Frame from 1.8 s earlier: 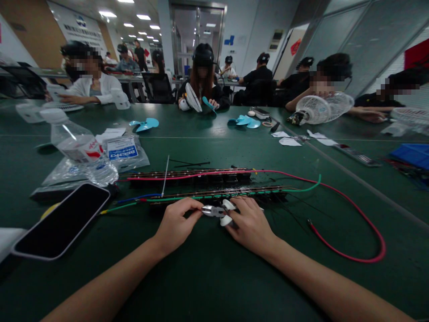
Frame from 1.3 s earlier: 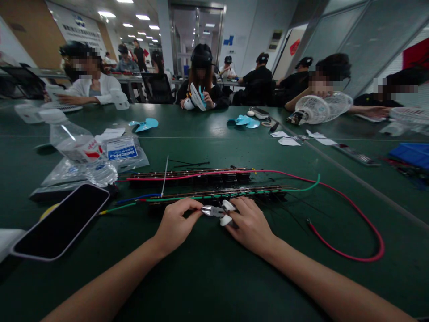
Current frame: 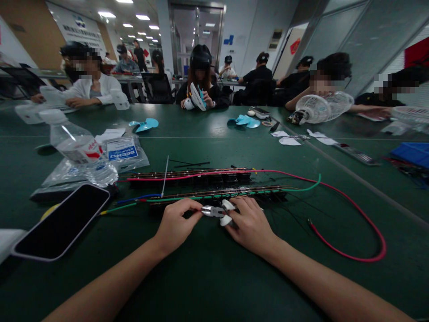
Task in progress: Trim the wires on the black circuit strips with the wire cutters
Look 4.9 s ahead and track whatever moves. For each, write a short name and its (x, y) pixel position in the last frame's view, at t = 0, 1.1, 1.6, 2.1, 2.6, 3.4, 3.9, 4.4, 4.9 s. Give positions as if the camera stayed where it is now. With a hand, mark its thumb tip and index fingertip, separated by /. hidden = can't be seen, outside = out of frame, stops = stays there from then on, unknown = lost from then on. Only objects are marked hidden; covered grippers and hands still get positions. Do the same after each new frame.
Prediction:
right hand: (226, 219)/(225, 214) (226, 218)/(227, 215) (227, 218)/(230, 217) (227, 219)/(231, 219) (227, 221)/(230, 219) (226, 222)/(232, 223) (229, 221)/(232, 221) (230, 221)/(228, 218) (225, 221)/(223, 215)

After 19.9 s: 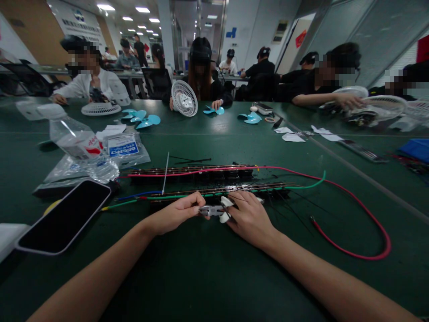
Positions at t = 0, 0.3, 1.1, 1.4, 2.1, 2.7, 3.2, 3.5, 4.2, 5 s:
right hand: (225, 213)/(225, 208) (226, 213)/(226, 209) (228, 211)/(227, 207) (227, 212)/(227, 207) (228, 211)/(229, 209) (230, 215)/(233, 213) (230, 213)/(232, 211) (229, 212)/(232, 210) (228, 213)/(231, 211) (229, 214)/(229, 208)

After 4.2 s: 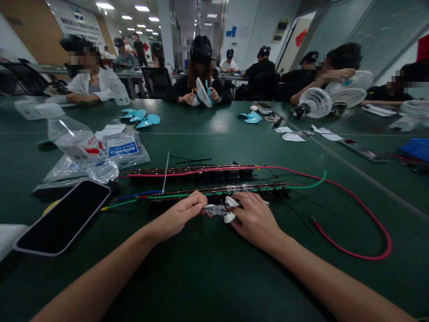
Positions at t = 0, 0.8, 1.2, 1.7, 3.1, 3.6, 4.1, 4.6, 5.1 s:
right hand: (229, 213)/(231, 212) (229, 214)/(229, 208) (228, 215)/(228, 210) (225, 215)/(226, 209) (225, 218)/(225, 212) (223, 217)/(224, 210) (223, 217)/(223, 209) (223, 219)/(225, 214) (224, 218)/(229, 216)

